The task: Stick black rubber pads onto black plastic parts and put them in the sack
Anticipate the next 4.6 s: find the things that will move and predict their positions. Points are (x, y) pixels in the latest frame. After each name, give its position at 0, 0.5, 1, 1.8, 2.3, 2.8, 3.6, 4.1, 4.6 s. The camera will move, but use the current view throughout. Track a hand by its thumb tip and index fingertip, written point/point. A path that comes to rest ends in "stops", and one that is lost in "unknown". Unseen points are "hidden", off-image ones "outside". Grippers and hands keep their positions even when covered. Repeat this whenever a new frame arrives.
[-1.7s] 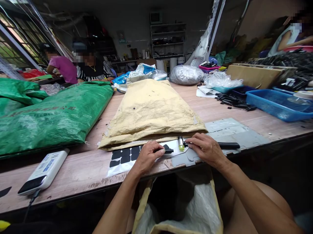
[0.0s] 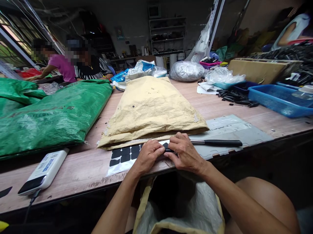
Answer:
small mallet with yellow tip and black handle: (202, 142) (185, 142) (182, 141) (182, 141) (182, 141) (182, 141) (181, 141) (181, 140) (168, 143)
black plastic part: (167, 150) (166, 150) (173, 160) hidden hidden hidden hidden hidden hidden
black plastic part: hidden hidden hidden hidden hidden hidden (164, 133) (165, 153) (164, 152)
left hand: (165, 147)/(161, 156) (164, 144)/(161, 156) (173, 161)/(172, 164) (156, 137)/(156, 139) (145, 119)/(142, 119) (159, 135)/(156, 137) (166, 137)/(163, 134) (167, 156)/(165, 151) (166, 156)/(165, 151)
right hand: (165, 153)/(172, 154) (177, 147)/(180, 143) (186, 143)/(188, 141) (186, 143)/(188, 141) (186, 143)/(188, 141) (186, 143)/(189, 141) (188, 144)/(188, 141) (190, 141)/(186, 139) (180, 150)/(169, 143)

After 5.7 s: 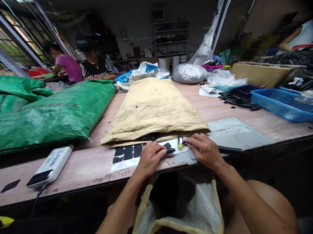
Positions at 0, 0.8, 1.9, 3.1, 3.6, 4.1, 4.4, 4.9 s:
black plastic part: hidden hidden hidden (146, 139) (145, 138) (165, 152) (162, 149) (165, 151)
left hand: (165, 149)/(168, 152) (165, 148)/(165, 155) (164, 147)/(166, 151) (163, 158)/(165, 160) (144, 139)/(145, 138) (159, 156)/(166, 151) (163, 153)/(164, 149) (166, 155)/(167, 150)

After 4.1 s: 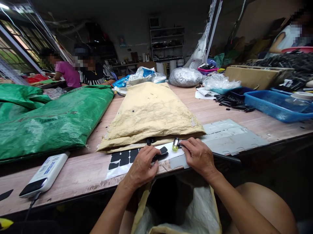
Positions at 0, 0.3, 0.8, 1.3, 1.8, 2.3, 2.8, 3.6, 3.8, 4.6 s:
small mallet with yellow tip and black handle: (176, 144) (176, 144) (178, 142) (169, 144) (165, 142) (163, 150) (176, 138) (178, 145) stops
black plastic part: (160, 156) (158, 154) (161, 156) (161, 155) (162, 156) (160, 157) (161, 156) (163, 156) (171, 166) hidden
left hand: (156, 161)/(162, 155) (160, 157)/(161, 153) (163, 159)/(164, 154) (162, 158)/(164, 153) (161, 160)/(164, 154) (162, 160)/(164, 155) (162, 159)/(164, 154) (162, 156)/(165, 155) (168, 168)/(172, 167) (143, 143)/(152, 138)
right hand: (185, 148)/(180, 143) (185, 148)/(180, 143) (186, 144)/(181, 140) (177, 149)/(172, 146) (174, 147)/(167, 143) (173, 153)/(166, 151) (183, 143)/(178, 140) (186, 146)/(183, 143) stops

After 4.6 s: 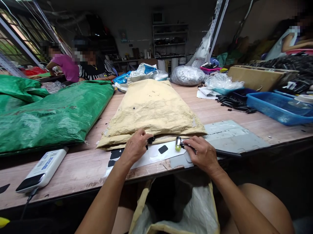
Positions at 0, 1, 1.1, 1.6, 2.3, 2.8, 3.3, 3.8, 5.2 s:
small mallet with yellow tip and black handle: (179, 144) (179, 143) (179, 139) (164, 150) (177, 140) (175, 144) (176, 143) (176, 144) (172, 141)
black plastic part: (149, 140) (163, 154) (163, 153) (157, 154) (163, 153) (164, 152) hidden hidden hidden
left hand: (144, 141)/(152, 136) (164, 157)/(165, 153) (164, 156)/(165, 152) (164, 155)/(166, 153) (163, 154)/(166, 151) (163, 153)/(165, 152) (175, 220)/(177, 212) (152, 141)/(158, 139) (162, 157)/(163, 153)
right hand: (186, 145)/(183, 142) (187, 144)/(183, 141) (187, 144)/(181, 139) (175, 153)/(167, 149) (185, 143)/(180, 139) (183, 146)/(180, 143) (183, 146)/(180, 143) (183, 146)/(180, 143) (180, 146)/(173, 141)

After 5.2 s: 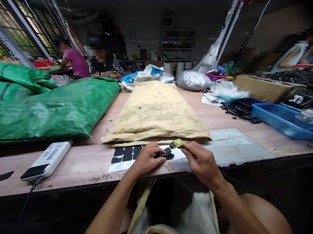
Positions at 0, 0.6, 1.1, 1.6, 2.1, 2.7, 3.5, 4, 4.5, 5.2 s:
black plastic part: (164, 155) (164, 155) (164, 155) (164, 155) (177, 180) hidden hidden hidden hidden hidden
black plastic part: hidden hidden hidden hidden hidden hidden hidden hidden (164, 148) (166, 156)
left hand: (166, 159)/(167, 155) (165, 158)/(167, 155) (162, 158)/(165, 155) (161, 159)/(165, 154) (174, 186)/(178, 181) (184, 217)/(185, 210) (163, 129)/(160, 131) (157, 133)/(153, 133) (165, 149)/(163, 147) (168, 159)/(168, 155)
right hand: (185, 149)/(179, 144) (182, 152)/(175, 146) (189, 147)/(185, 143) (189, 149)/(185, 146) (189, 149)/(185, 145) (189, 149)/(185, 145) (189, 149)/(185, 145) (189, 149)/(185, 146) (189, 149)/(185, 146) (183, 151)/(175, 145)

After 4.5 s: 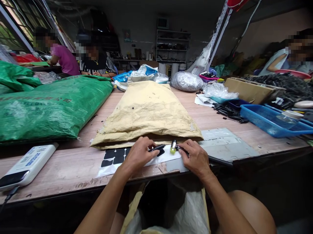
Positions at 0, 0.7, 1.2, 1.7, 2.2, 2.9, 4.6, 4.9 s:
small mallet with yellow tip and black handle: (174, 147) (167, 148) (165, 151) (173, 144) stops
black plastic part: (157, 149) (159, 157) (159, 156) (159, 157) (159, 157) (175, 219) hidden hidden
left hand: (158, 150)/(156, 148) (161, 160)/(161, 156) (161, 160)/(161, 156) (160, 160)/(160, 156) (158, 161)/(159, 156) (171, 228)/(171, 220) unknown
right hand: (181, 149)/(178, 146) (175, 152)/(168, 146) (173, 156)/(165, 149) (180, 150)/(174, 145) (181, 148)/(177, 145) stops

